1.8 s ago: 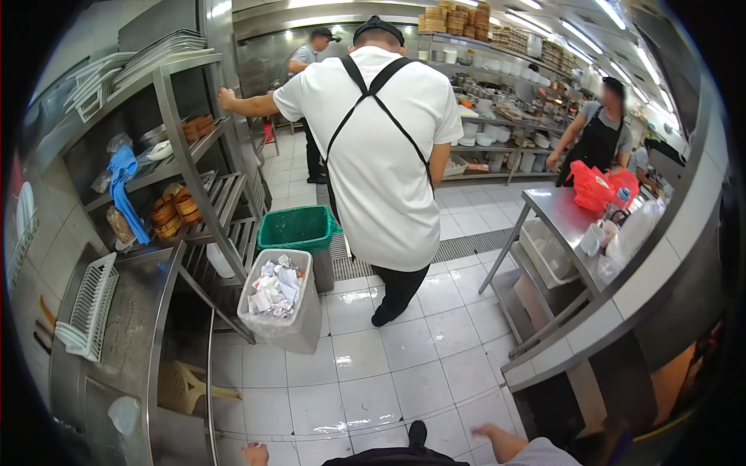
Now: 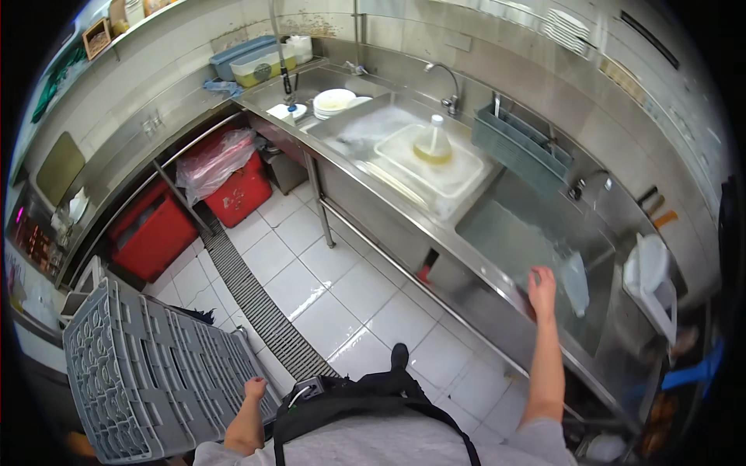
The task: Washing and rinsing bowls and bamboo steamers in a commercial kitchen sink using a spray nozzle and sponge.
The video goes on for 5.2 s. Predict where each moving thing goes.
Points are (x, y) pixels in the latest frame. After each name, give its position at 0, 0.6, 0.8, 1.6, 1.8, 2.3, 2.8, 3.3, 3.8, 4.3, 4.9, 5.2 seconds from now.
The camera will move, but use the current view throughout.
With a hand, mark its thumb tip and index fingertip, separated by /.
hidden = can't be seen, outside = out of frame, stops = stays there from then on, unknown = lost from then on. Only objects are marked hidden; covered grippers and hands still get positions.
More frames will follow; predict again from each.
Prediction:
spray nozzle with blue tip: (289, 96) (289, 96) (289, 96) (289, 96) (298, 96) (339, 22) outside outside (322, 1) hidden hidden hidden
green and blue sponge: hidden hidden hidden (262, 65) (262, 65) (262, 65) (262, 65) (262, 65) (262, 65) (262, 63) (337, 96) (300, 118)
left hand: (265, 383)/(262, 382) (306, 415)/(303, 420) (295, 381)/(292, 385) (212, 255)/(210, 257) (215, 256)/(213, 260) (224, 224)/(222, 228) (214, 220)/(214, 222) (210, 212)/(209, 216) (212, 234)/(211, 237) (189, 149)/(187, 147) (316, 65)/(323, 63) (288, 116)/(292, 115)
right hand: (526, 285)/(529, 277) (514, 217)/(517, 215) (448, 164)/(448, 157) (286, 104)/(297, 98) (292, 102)/(303, 94) (338, 17)/(345, 16) outside (333, 1)/outside (268, 61)/(272, 58) (265, 64)/(274, 57) (341, 97)/(346, 101) (298, 123)/(307, 119)

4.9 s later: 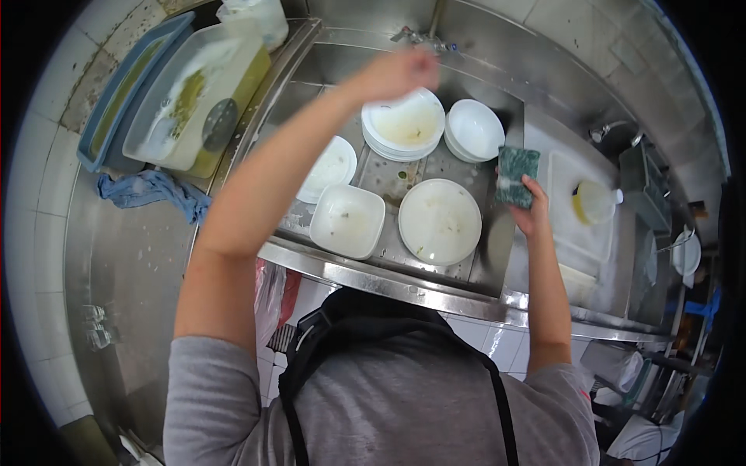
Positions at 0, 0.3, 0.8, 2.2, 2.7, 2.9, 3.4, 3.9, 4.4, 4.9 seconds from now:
green and blue sponge: (516, 176) (439, 229) (353, 225) (421, 198) (416, 145) (368, 168) (428, 180) (422, 160) (428, 205) (385, 140)
white square bowl: (347, 220) (347, 220) (351, 229) (379, 230) (384, 174) (380, 152) (416, 163) (415, 188) (442, 189) (453, 213)
left hand: (438, 85)/(436, 67) (353, 193)/(352, 183) (332, 207)/(328, 203) (364, 238)/(354, 235) (341, 151)/(361, 154) (339, 147)/(352, 142) (388, 146)/(404, 151) (383, 166)/(397, 168) (421, 185)/(416, 181) (351, 257)/(347, 253)
right hand: (521, 176)/(512, 166) (436, 239)/(430, 207) (363, 246)/(343, 231) (417, 192)/(422, 170) (394, 152)/(400, 147) (378, 176)/(385, 163) (407, 175)/(410, 164) (411, 182)/(416, 151) (426, 217)/(430, 198) (379, 154)/(388, 127)

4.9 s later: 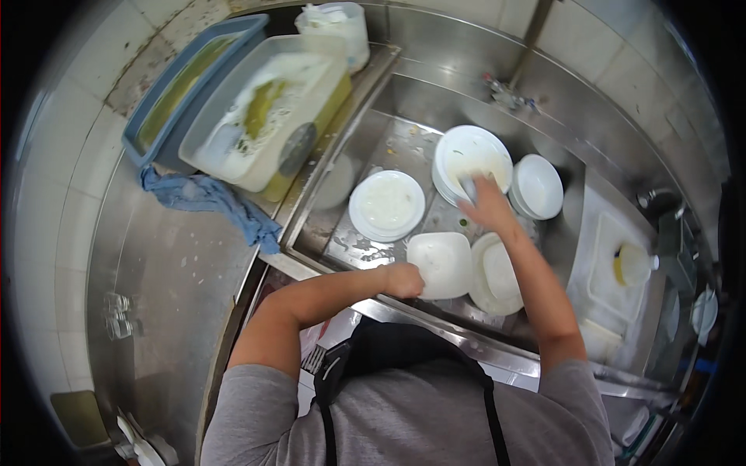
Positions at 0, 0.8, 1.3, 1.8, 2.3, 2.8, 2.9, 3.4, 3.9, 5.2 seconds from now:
green and blue sponge: (470, 190) (306, 83) (505, 205) (493, 257) (484, 208) (459, 235) (476, 241) (492, 270) (286, 109) (501, 235)
white square bowl: (439, 264) (432, 225) (470, 222) (466, 229) (466, 233) (482, 215) (501, 225) (510, 261) hidden (529, 270)
white square bowl: hidden (442, 277) (442, 277) (442, 277) (442, 277) (442, 277) (442, 277) (434, 263) (415, 270) (457, 218)
left hand: (413, 296)/(408, 291) (418, 202)/(422, 207) (430, 192)/(449, 199) (417, 184)/(434, 195) (438, 205)/(440, 207) (453, 186)/(462, 193) (478, 206)/(473, 208) (406, 299)/(419, 286) (427, 258)/(432, 257) (427, 181)/(443, 191)
right hand: (461, 202)/(471, 175) (308, 93)/(295, 71) (496, 210)/(506, 202) (486, 230)/(476, 215) (467, 241)/(465, 215) (454, 259)/(458, 227) (472, 255)/(477, 233) (488, 285)/(494, 265) (287, 114)/(277, 101) (501, 222)/(494, 216)

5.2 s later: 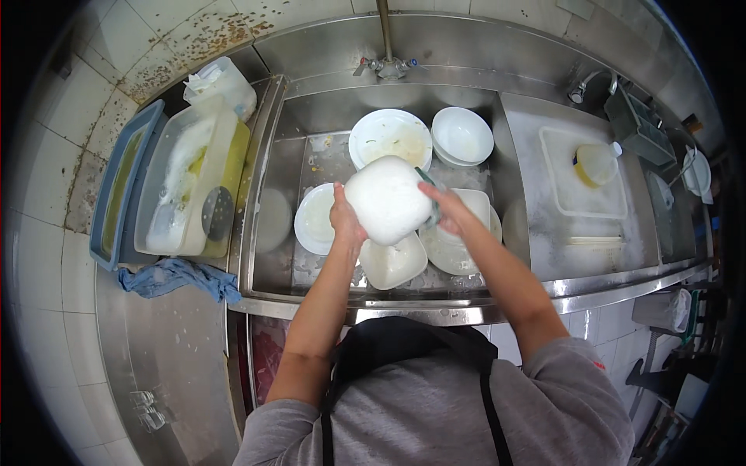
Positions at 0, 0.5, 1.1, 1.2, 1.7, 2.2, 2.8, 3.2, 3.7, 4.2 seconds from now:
green and blue sponge: (429, 196) (385, 231) (385, 224) (400, 227) (459, 225) (188, 159) (279, 140) (381, 201) (424, 218) (388, 200)
white square bowl: (388, 199) (388, 200) (402, 195) (412, 203) (465, 211) stops
white square bowl: (393, 261) (393, 261) (393, 261) (393, 261) (390, 251) (402, 254) (380, 252) (389, 217) (386, 194) (404, 206)
left hand: (337, 180)/(360, 182) (353, 200)/(365, 199) (366, 186)/(382, 188) (383, 188)/(396, 197) (379, 294)/(380, 280) (396, 290)/(397, 276) (392, 253)/(391, 248) (354, 193)/(371, 201) (343, 185)/(362, 185) (367, 202)/(373, 201)
right hand: (420, 184)/(416, 181) (395, 246)/(383, 227) (392, 247)/(381, 218) (415, 245)/(402, 224) (459, 245)/(453, 227) (201, 168)/(184, 161) (284, 146)/(265, 114) (379, 210)/(382, 192) (412, 194)/(402, 190) (384, 222)/(378, 199)

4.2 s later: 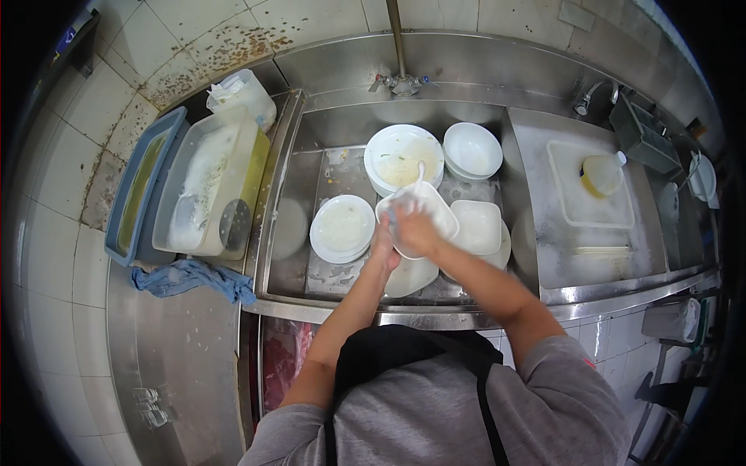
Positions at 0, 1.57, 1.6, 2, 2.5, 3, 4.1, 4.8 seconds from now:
green and blue sponge: (402, 212) (232, 163) (232, 163) (233, 173) (432, 176) (383, 229) (406, 237) (381, 174)
white square bowl: (417, 218) hidden hidden hidden (469, 228) (469, 228) (469, 228) hidden
white square bowl: (409, 276) (376, 264) (367, 261) (325, 211) (397, 203) (392, 205) (410, 222) (474, 228)
left hand: (382, 213)/(388, 214) (378, 253)/(383, 249) (367, 239)/(377, 236) (294, 207)/(310, 202) (352, 190)/(374, 187) (369, 196)/(371, 195) (380, 205)/(394, 209) (399, 303)/(394, 298)
right hand: (398, 233)/(393, 211) (227, 172)/(211, 165) (231, 172)/(217, 165) (253, 178)/(218, 163) (422, 174)/(425, 176) (382, 245)/(380, 225) (415, 261)/(398, 243) (388, 191)/(379, 162)

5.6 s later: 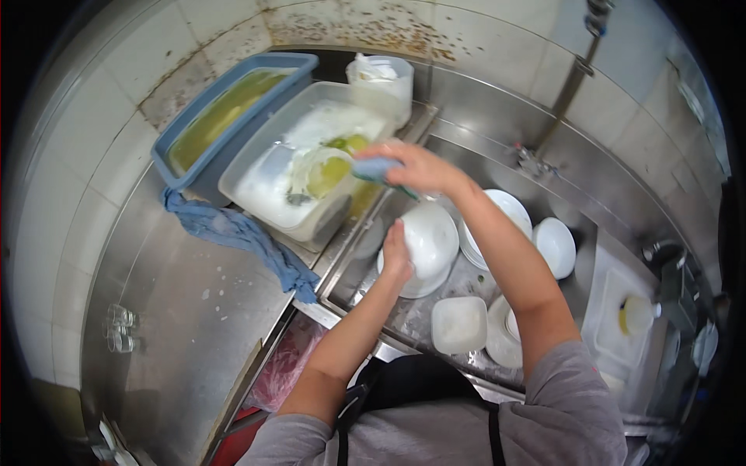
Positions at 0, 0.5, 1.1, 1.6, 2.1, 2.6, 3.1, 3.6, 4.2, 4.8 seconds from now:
green and blue sponge: (379, 172) (530, 254) (512, 296) (476, 298) (474, 294) (530, 324) (351, 137) (322, 161) (531, 249) (507, 305)
white square bowl: (427, 239) (507, 267) (497, 281) (490, 290) (500, 286) (545, 318) hidden hidden (549, 324) (549, 324)
white square bowl: (459, 325) (459, 325) (459, 325) (459, 325) (459, 325) (461, 323) (460, 325) (437, 292) (491, 269) (488, 273)
left hand: (397, 220)/(405, 219) (474, 237)/(485, 237) (453, 243)/(463, 249) (459, 262)/(460, 265) (466, 254)/(479, 266) (436, 358)/(437, 347) (446, 345)/(448, 341) (429, 260)/(431, 271) (456, 242)/(470, 248) (445, 244)/(459, 245)
right hand: (388, 183)/(359, 156) (527, 250)/(530, 246) (505, 289)/(497, 275) (464, 327)/(472, 286) (473, 315)/(473, 290) (520, 339)/(525, 323) (362, 161)/(343, 133) (325, 165)/(304, 150) (514, 247)/(515, 246) (505, 276)/(497, 269)

